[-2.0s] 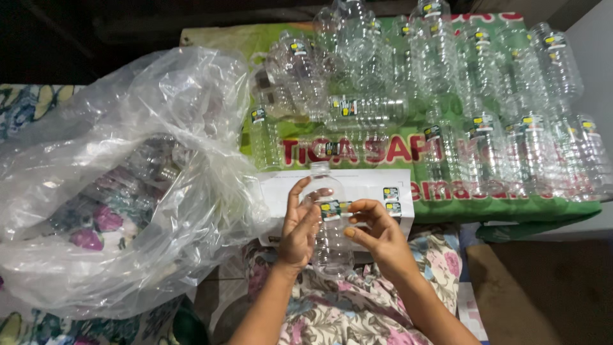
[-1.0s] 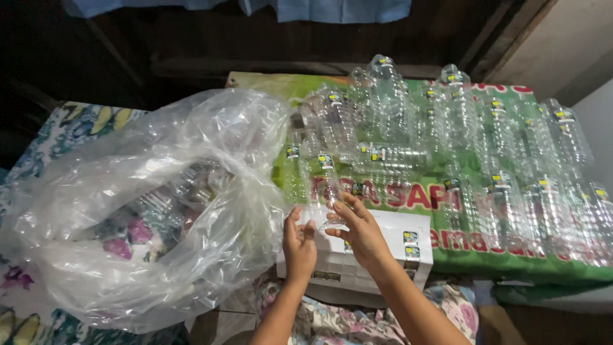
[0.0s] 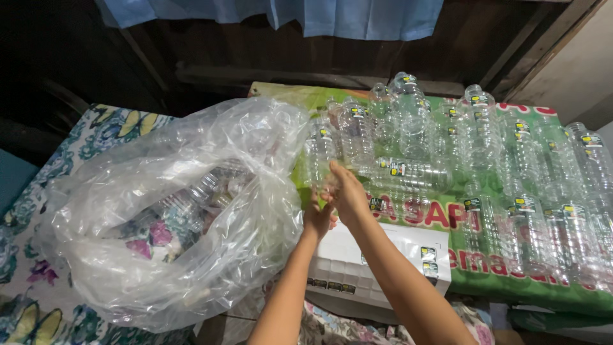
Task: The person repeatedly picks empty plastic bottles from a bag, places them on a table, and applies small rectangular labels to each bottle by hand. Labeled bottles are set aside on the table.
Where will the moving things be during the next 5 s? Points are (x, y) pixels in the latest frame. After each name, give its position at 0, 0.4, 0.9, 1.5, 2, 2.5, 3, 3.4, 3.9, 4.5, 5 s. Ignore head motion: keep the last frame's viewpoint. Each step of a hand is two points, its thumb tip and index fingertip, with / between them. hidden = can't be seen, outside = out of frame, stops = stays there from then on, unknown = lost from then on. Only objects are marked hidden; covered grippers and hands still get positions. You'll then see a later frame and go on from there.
clear plastic bottle: (324, 155) (324, 145) (323, 140) (328, 136) stops
clear plastic bottle: hidden hidden hidden hidden hidden (238, 197) (233, 201) (239, 221) (315, 236) (361, 249) (375, 257)
large clear plastic bag: (180, 216) (180, 216) (180, 216) (194, 211) (200, 213) (203, 212) (199, 213) (194, 202) stops
left hand: (333, 199)/(315, 185) (331, 203)/(316, 184) (331, 201)/(322, 187) (263, 222)/(262, 211) (231, 247)/(235, 243) (231, 202)/(226, 192) (235, 213)/(233, 197) (227, 222)/(217, 197) (312, 229)/(292, 194) (358, 239)/(348, 207) (379, 244)/(365, 217)
right hand: (333, 164)/(330, 165) (332, 155)/(330, 153) (343, 158)/(334, 165) (285, 198)/(280, 191) (247, 241)/(251, 238) (261, 244)/(261, 244) (254, 230)/(252, 213) (264, 252)/(277, 195) (318, 268)/(337, 219) (364, 270)/(378, 234) (384, 267)/(398, 238)

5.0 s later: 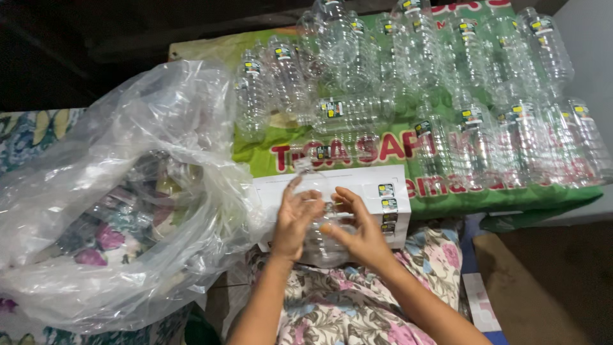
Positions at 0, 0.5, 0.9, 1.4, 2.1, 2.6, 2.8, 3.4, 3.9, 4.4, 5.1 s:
clear plastic bottle: (318, 215) (292, 204) (292, 204) (329, 206) (332, 207) (332, 207) (331, 206) (327, 207) (333, 252) (329, 248) (328, 227)
small black and yellow label: (386, 190) (386, 190) (386, 190) (386, 190) (381, 189) (381, 185) (382, 188) (388, 185) (368, 198) (360, 199) (364, 214)
left hand: (317, 201)/(301, 175) (290, 185)/(283, 177) (291, 185)/(283, 177) (328, 187)/(325, 173) (331, 188)/(325, 173) (331, 188)/(325, 174) (331, 188)/(324, 173) (327, 188)/(323, 173) (336, 236)/(353, 206) (320, 230)/(343, 205) (320, 216)/(315, 183)
right hand: (326, 224)/(337, 189) (393, 190)/(393, 182) (384, 196)/(386, 182) (384, 197)/(386, 181) (388, 191)/(375, 184) (383, 192)/(376, 181) (381, 187)/(380, 183) (389, 183)/(391, 178) (372, 215)/(364, 198) (362, 204)/(360, 197) (372, 216)/(370, 213)

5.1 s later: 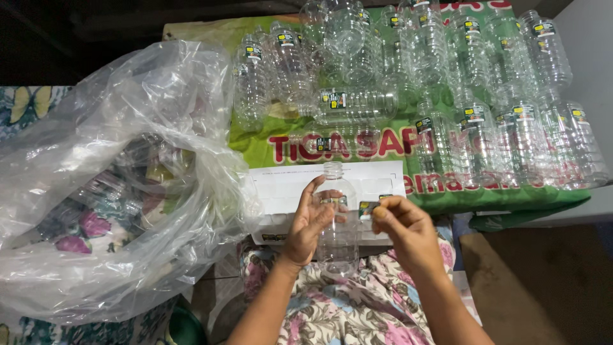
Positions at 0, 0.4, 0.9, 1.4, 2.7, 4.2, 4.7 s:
small black and yellow label: (369, 210) (349, 218) (348, 217) (347, 217) (343, 217) stops
right hand: (381, 212)/(379, 209) (360, 221)/(360, 200) (359, 220)/(362, 205) (358, 220)/(361, 204) (360, 218)/(361, 206) (360, 210)/(362, 201) (359, 213)/(361, 203)

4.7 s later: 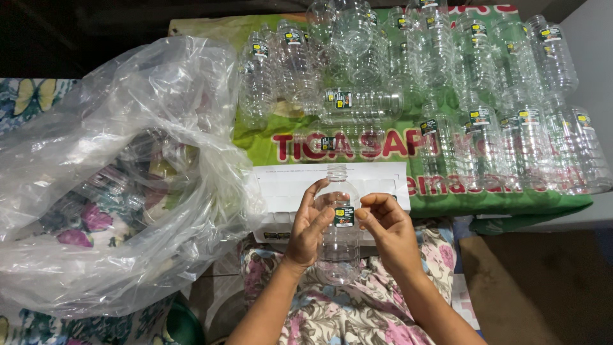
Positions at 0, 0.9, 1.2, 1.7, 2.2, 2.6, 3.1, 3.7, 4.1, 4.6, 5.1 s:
clear plastic bottle: (338, 225) (330, 225) (325, 213) (378, 157) (341, 68) (309, 49) (316, 48) (311, 49) stops
large clear plastic bag: (125, 183) (125, 183) (125, 183) (125, 183) (125, 183) (125, 183) (125, 183) (125, 183) (137, 201) (137, 203) (116, 187)
small black and yellow label: (344, 217) (329, 213) (316, 193) (369, 139) (330, 41) (294, 20) (299, 22) (297, 29) stops
left hand: (331, 211)/(329, 179) (316, 203)/(317, 184) (297, 192)/(297, 169) (332, 207)/(321, 180) (332, 210)/(321, 184) (331, 210)/(320, 184) (330, 208)/(320, 183) (262, 204)/(261, 195) (143, 202)/(126, 196) (64, 212)/(4, 195) (38, 191)/(9, 180)
right hand: (360, 213)/(363, 203) (347, 231)/(352, 211) (333, 257)/(344, 200) (381, 202)/(401, 158) (342, 106)/(373, 77) (294, 76)/(335, 52) (297, 76)/(339, 54) (237, 155)/(254, 118) (163, 171)/(159, 114) (135, 134)/(119, 70) (120, 43)/(114, 52)

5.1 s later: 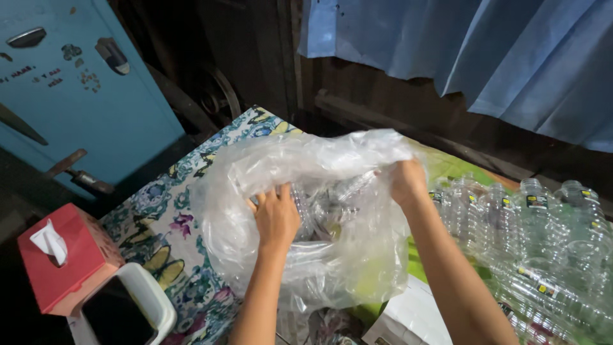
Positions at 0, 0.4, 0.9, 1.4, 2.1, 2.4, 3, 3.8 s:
clear plastic bottle: hidden hidden hidden (316, 181) (338, 189) (335, 203) (429, 318) outside
large clear plastic bag: (308, 220) (274, 207) (275, 221) (280, 209) stops
left hand: (292, 201)/(285, 186) (262, 165)/(246, 147) (277, 207)/(259, 180) (297, 192)/(279, 164) (354, 220)/(333, 190) (352, 217)/(327, 194) (369, 338)/(376, 284) outside/(461, 335)
right hand: (398, 146)/(386, 147) (378, 131)/(362, 123) (355, 156)/(360, 142) (338, 213)/(342, 190) (352, 299)/(346, 286) (370, 333)/(367, 319) outside outside

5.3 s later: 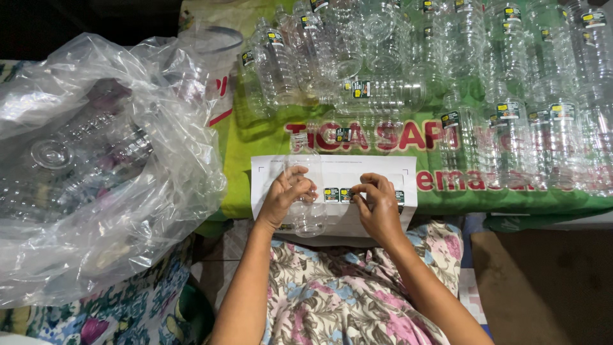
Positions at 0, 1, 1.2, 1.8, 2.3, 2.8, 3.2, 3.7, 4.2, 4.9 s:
clear plastic bottle: (306, 187) (306, 187) (306, 187) (303, 187) (327, 197) (347, 211) (354, 213) (343, 222) stops
small black and yellow label: (348, 195) (348, 195) (347, 195) (359, 184) (377, 149) (376, 149) (376, 151) (385, 151) (372, 157) (375, 203)
left hand: (305, 183)/(307, 170) (307, 183)/(307, 170) (307, 183)/(307, 170) (304, 179)/(304, 169) (331, 195)/(311, 165) (336, 204)/(332, 177) (356, 217)/(333, 176) (323, 210)/(345, 178) (350, 219)/(331, 177) (335, 211)/(328, 177)
right hand: (354, 198)/(354, 191) (354, 193)/(356, 191) (355, 194)/(357, 193) (371, 184)/(367, 183) (362, 201)/(384, 160) (372, 199)/(386, 156) (361, 203)/(384, 158) (374, 204)/(393, 160) (359, 212)/(382, 167) (393, 207)/(393, 200)

